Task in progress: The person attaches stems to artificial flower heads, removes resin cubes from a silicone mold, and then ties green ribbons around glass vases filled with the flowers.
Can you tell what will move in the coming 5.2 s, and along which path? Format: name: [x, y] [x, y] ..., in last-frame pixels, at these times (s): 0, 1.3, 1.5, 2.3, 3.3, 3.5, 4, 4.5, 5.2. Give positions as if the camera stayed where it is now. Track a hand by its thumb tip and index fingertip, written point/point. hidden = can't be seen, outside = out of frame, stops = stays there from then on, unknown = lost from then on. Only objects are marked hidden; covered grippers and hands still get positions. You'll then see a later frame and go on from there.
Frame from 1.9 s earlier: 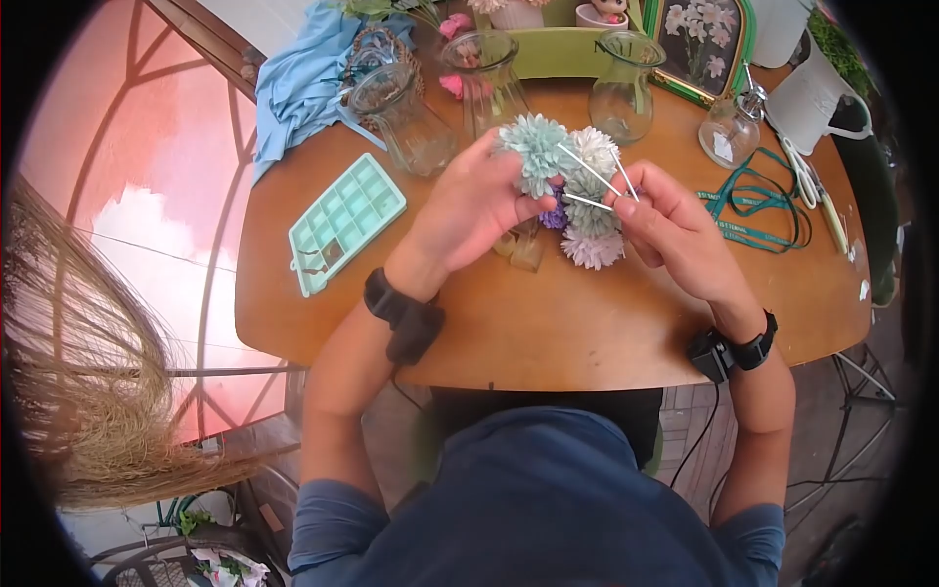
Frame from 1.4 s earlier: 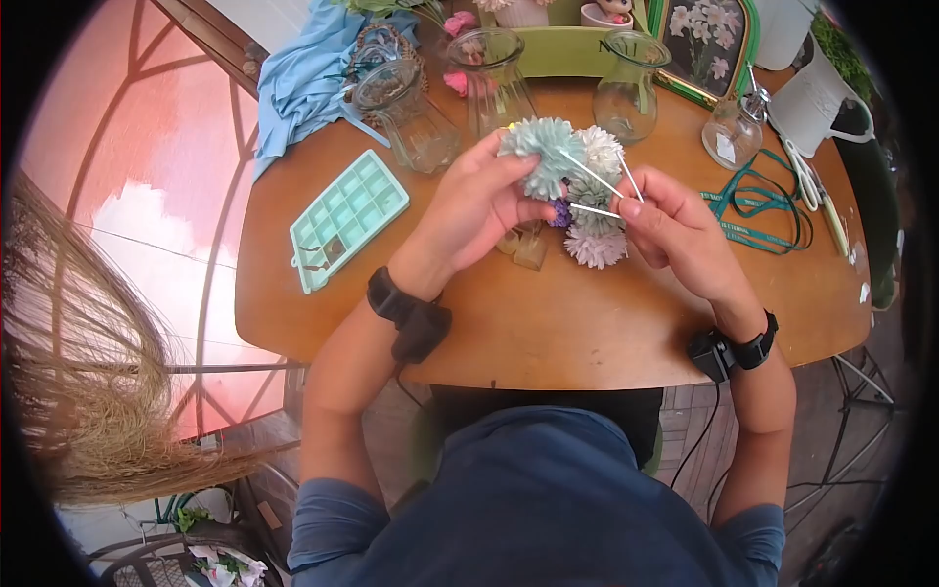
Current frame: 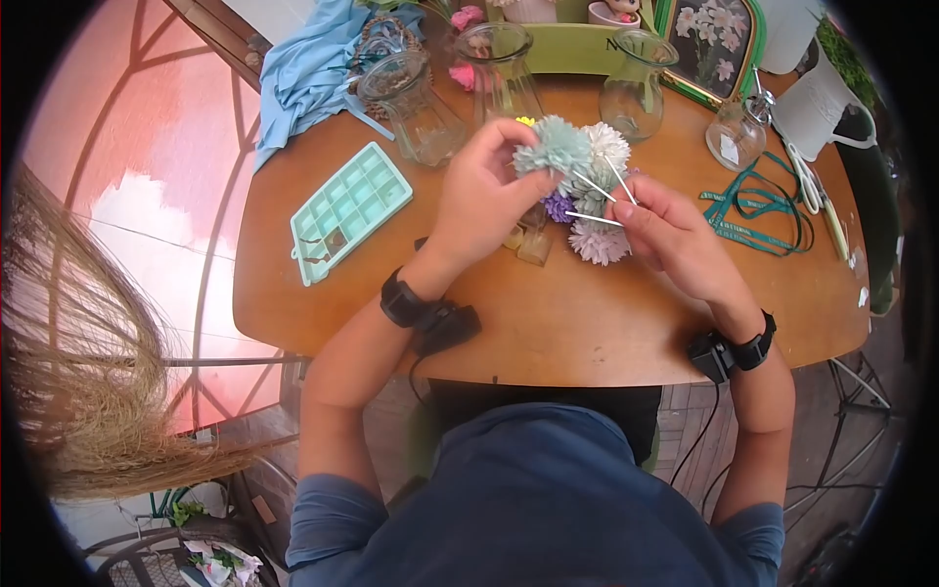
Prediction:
mint blue flower: [555, 150] [630, 122] [627, 124] [618, 133] [588, 185] [588, 182] [605, 202] [708, 136] [699, 118]
sage green flower: [593, 191] [563, 141] [566, 149] [572, 164] [557, 222] [558, 223] [568, 226] [646, 115] [633, 120]
pale pink flower: [599, 239] [599, 239] [599, 239] [599, 239] [599, 239] [599, 239] [599, 239] [612, 246] [578, 169]
bunch of white stems: [613, 201] [665, 165] [664, 167] [661, 172] [629, 221] [630, 221] hidden hidden [669, 179]
left hand: [558, 175]/[539, 144] [540, 134]/[551, 118] [543, 139]/[558, 125] [562, 165]/[561, 141] [592, 200]/[580, 148] [593, 199]/[578, 150] [584, 185]/[585, 149] [593, 273]/[618, 248] [561, 153]/[571, 151]
right hand: [619, 207]/[616, 227] [654, 170]/[648, 170] [655, 176]/[645, 175] [645, 180]/[634, 178] [625, 195]/[601, 204] [632, 180]/[607, 176] [607, 247]/[600, 246] [653, 169]/[619, 193] [651, 181]/[619, 188]

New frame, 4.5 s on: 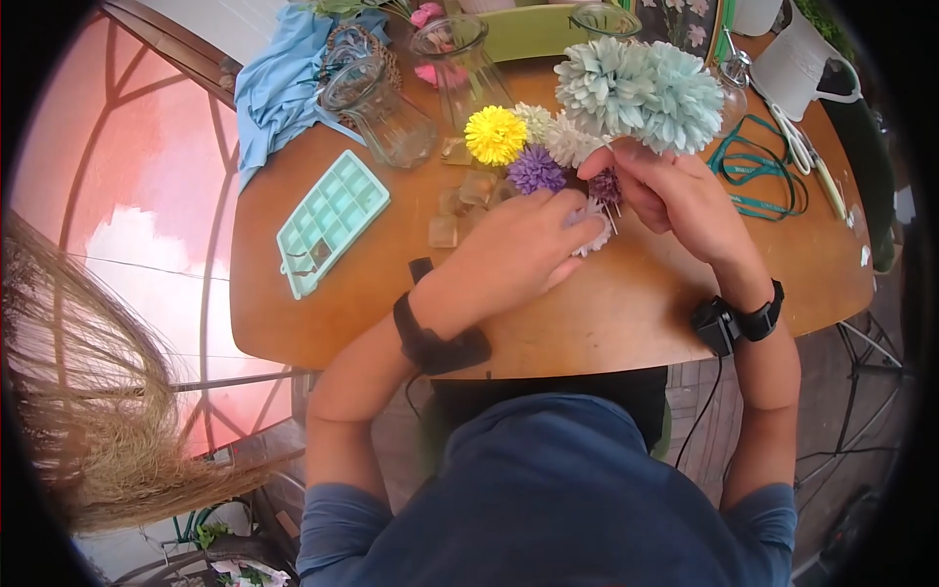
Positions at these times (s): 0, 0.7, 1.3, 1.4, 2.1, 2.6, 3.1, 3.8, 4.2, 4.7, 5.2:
mint blue flower: [676, 100] [664, 83] [646, 89] [670, 77] [630, 95] [627, 99] [625, 151] hidden hidden [647, 7] [647, 7]
sage green flower: [605, 87] [592, 93] [575, 100] [599, 77] [568, 114] [572, 106] [584, 172] [630, 40] outside outside outside
pale pink flower: [593, 227] [542, 152] [565, 188] [559, 166] [541, 169] [547, 163] [545, 217] hidden hidden [601, 15] [601, 15]
bunch of white stems: hidden [641, 150] [626, 152] [644, 141] [620, 162] [613, 160] [612, 211] outside [617, 52] [613, 73] hidden
left hand: [575, 258]/[598, 228] [522, 138]/[536, 135] [564, 185]/[572, 167] [550, 162]/[559, 155] [540, 152]/[537, 144] [566, 184]/[539, 126] [606, 229]/[621, 149] outside [647, 14]/outside [381, 83]/[368, 66] [311, 267]/[304, 250]
right hand: [621, 142]/[590, 172] [620, 155]/[588, 167] [612, 156]/[579, 164] [623, 146]/[589, 153] [605, 170]/[580, 185] [597, 169]/[580, 189] [594, 241]/[589, 280] [608, 210]/[599, 222] [596, 221]/[591, 230] [588, 240]/[583, 246] [573, 260]/[570, 259]

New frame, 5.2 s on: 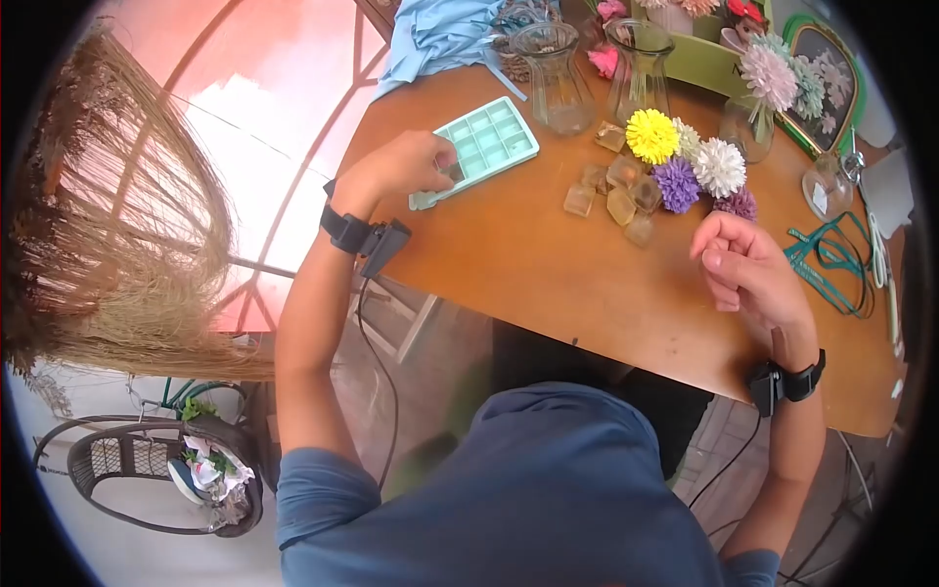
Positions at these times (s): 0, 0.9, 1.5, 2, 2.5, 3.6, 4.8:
amber resin cube: [453, 172] [453, 172] [453, 172] [453, 172] [455, 176] [453, 176] [574, 172]
left hand: [443, 183]/[441, 165] [450, 189]/[443, 169] [456, 190]/[444, 177] [457, 188]/[441, 175] [459, 194]/[441, 168] [458, 195]/[440, 168] [570, 180]/[579, 147]
right hand: [704, 255]/[699, 255] [685, 264]/[682, 265] [680, 275]/[676, 275] [675, 277]/[674, 278] [674, 275]/[672, 276] [672, 278]/[670, 279] [768, 238]/[771, 220]

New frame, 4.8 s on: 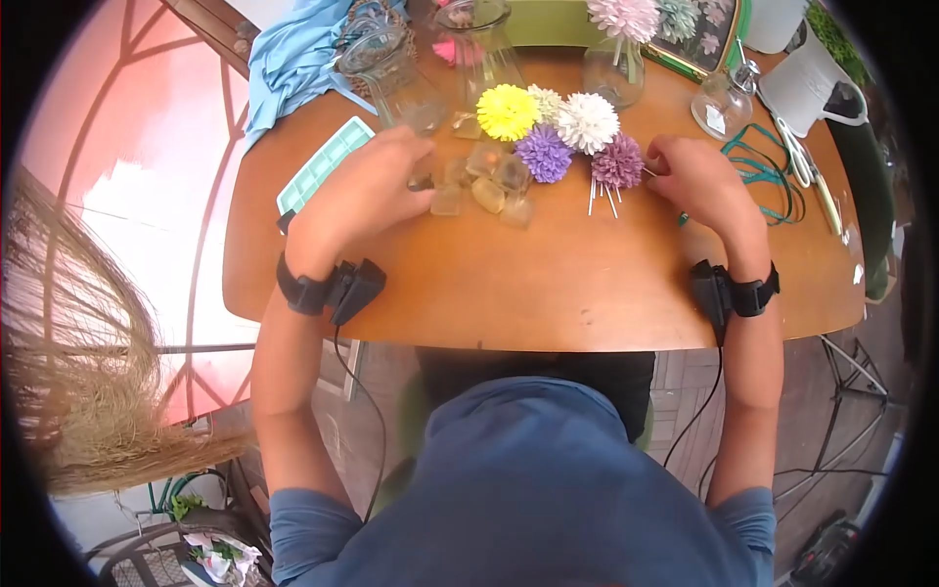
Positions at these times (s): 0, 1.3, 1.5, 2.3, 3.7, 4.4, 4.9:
mauve flower: [618, 161] [529, 104] [516, 95] [512, 94] [570, 149] [546, 124] [539, 122]
white flower: [587, 122] [491, 123] [488, 131] [497, 152] [519, 153] [495, 139] [493, 137]
bunch of white stems: [650, 172] [604, 156] [618, 144] [574, 111] [587, 129] stops
left hand: [425, 187]/[428, 150] [528, 132]/[507, 83] [518, 110]/[508, 80] [463, 79]/[524, 102] [556, 169]/[552, 119] [539, 144]/[526, 101] [534, 140]/[519, 103]
right hand: [662, 178]/[661, 158] [628, 166]/[626, 160] [640, 163]/[643, 156] [603, 128]/[598, 133] [582, 158]/[565, 153] [606, 129]/[601, 138] [587, 152]/[588, 148]

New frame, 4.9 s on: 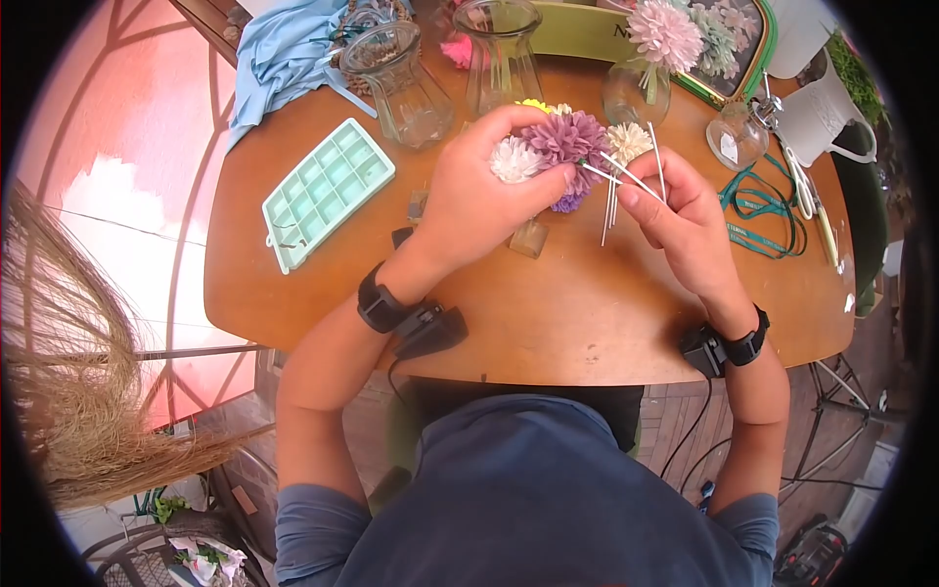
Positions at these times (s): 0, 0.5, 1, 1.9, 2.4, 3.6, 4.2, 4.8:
mauve flower: [566, 148] [578, 160] [580, 148] [585, 141] [599, 148] [757, 95] [688, 97] [676, 105]
white flower: [514, 160] [536, 182] [533, 185] [555, 183] [554, 180] [663, 76] [614, 104] [604, 115]
cream flower: [628, 144] [628, 144] [628, 144] [628, 144] [628, 144] hidden [573, 167] [566, 167]
bunch of white stems: [631, 178] [625, 187] [605, 193] [606, 203] [579, 208] [684, 131] [625, 153] [631, 176]
left hand: [564, 174]/[551, 128] [565, 195]/[563, 152] [536, 130]/[560, 122] [562, 162]/[568, 125] [574, 172]/[577, 130] [636, 165]/[642, 150] [567, 181]/[563, 146] [571, 183]/[566, 138]
right hand: [622, 194]/[622, 189] [612, 190]/[609, 189] [602, 207]/[588, 221] [591, 208]/[582, 207] [595, 208]/[575, 229] [711, 142]/[684, 144] [648, 167]/[629, 169] [625, 189]/[616, 182]

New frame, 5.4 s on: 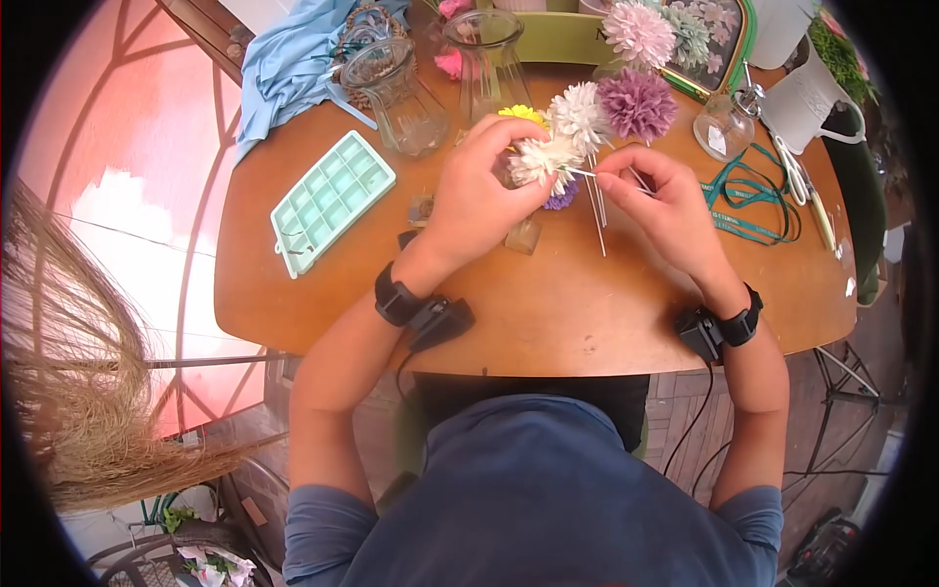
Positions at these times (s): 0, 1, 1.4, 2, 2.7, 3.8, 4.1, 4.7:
mauve flower: [635, 104] [587, 108] [543, 45] outside outside hidden hidden hidden
white flower: [581, 116] hidden hidden [436, 19] stops
cream flower: [543, 163] [531, 137] outside [491, 24] stops
purple flower: [560, 195] [560, 195] [560, 195] [560, 195] [569, 123] [500, 165] [504, 170] [504, 172]
yellow flower: [521, 116] [521, 116] [521, 116] hidden hidden [507, 207] hidden hidden
greenish ivory flower: hidden [587, 133] [587, 133] [587, 133] [595, 112] [538, 140] stops
bunch of white stems: [607, 173] [592, 189] [484, 2] [491, 77] stops
bunch of white stems: [599, 211] [599, 211] [599, 211] [599, 211] [606, 182] [587, 169] [583, 175] [587, 177]
left hand: [547, 178]/[543, 140] [569, 138]/[574, 112] outside [591, 187]/[595, 123] [570, 133]/[585, 97] [526, 146]/[516, 129] [529, 153]/[517, 133] [530, 153]/[515, 136]
right hand: [602, 183]/[598, 182] [589, 221]/[580, 225] [604, 181]/[595, 171] [600, 202]/[619, 181] [633, 192]/[628, 185] [594, 193]/[577, 178] [589, 199]/[577, 180] [595, 205]/[592, 184]

